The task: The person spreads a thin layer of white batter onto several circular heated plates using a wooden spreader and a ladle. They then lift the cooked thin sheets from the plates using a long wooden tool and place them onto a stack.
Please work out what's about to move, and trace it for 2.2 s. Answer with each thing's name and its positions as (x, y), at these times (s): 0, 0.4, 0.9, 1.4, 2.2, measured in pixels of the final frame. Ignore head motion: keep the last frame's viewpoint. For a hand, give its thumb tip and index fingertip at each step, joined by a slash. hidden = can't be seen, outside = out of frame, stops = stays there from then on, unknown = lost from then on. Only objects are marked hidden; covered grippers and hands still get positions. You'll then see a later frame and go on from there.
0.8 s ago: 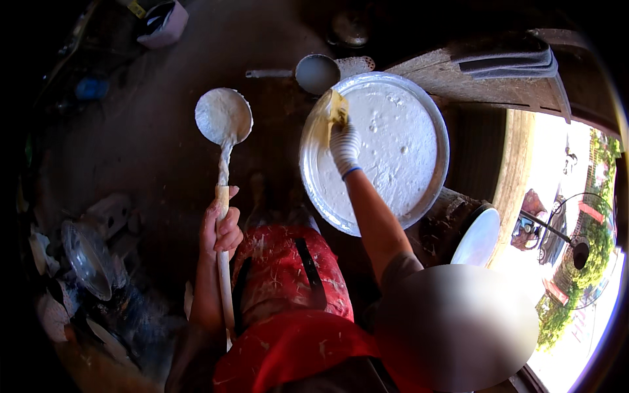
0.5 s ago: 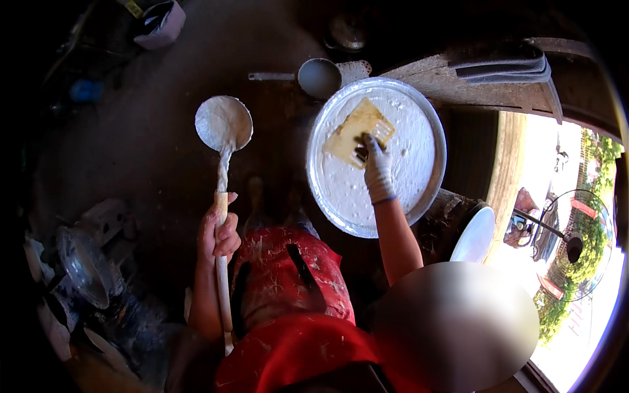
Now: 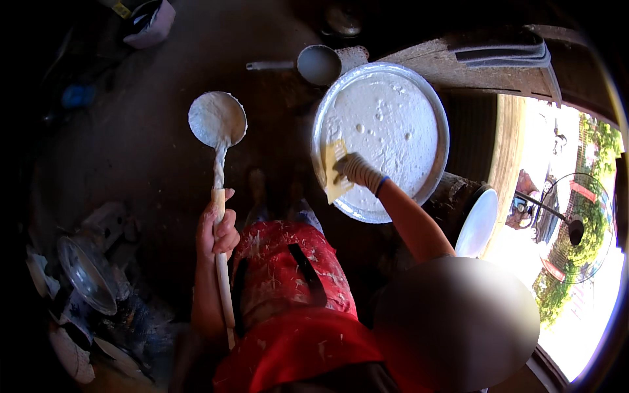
long-handled batter-coated ladle: (219, 169) (222, 165) (247, 156) (252, 146) (263, 110)
yellow plastic scraper: (336, 170) (382, 207) (404, 141) (408, 110) (345, 238)
left hand: (212, 208)/(229, 191) (213, 207)/(234, 190) (235, 204)/(257, 188) (246, 193)/(263, 174) (237, 145)/(262, 137)
right hand: (333, 167)/(334, 169) (386, 213)/(382, 209) (419, 147)/(421, 145) (415, 109)/(414, 108) (352, 232)/(353, 232)

